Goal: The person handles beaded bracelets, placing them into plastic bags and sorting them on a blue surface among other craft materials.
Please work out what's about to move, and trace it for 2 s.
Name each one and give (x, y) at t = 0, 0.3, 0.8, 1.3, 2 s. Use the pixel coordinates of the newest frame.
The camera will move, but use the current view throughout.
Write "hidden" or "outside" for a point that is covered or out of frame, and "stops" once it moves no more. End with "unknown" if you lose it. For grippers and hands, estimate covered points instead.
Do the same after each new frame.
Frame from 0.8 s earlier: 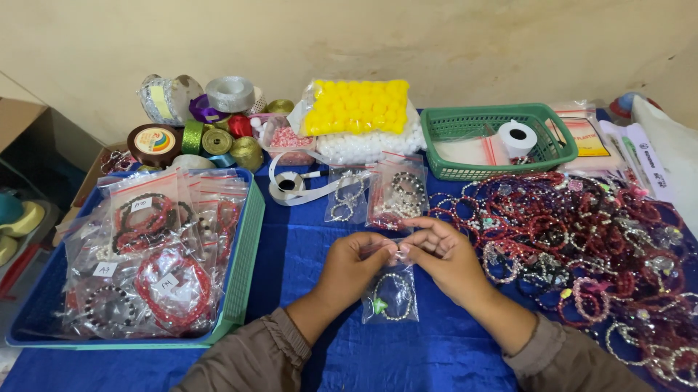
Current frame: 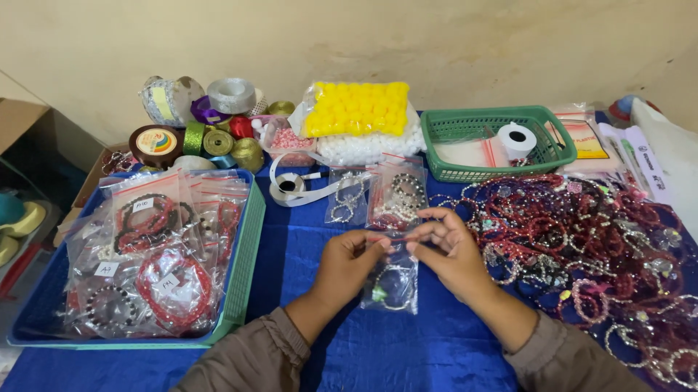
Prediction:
small clear bag with green-charm beaded bracelet: (392, 283) (392, 295) (405, 293) (406, 295) (400, 284)

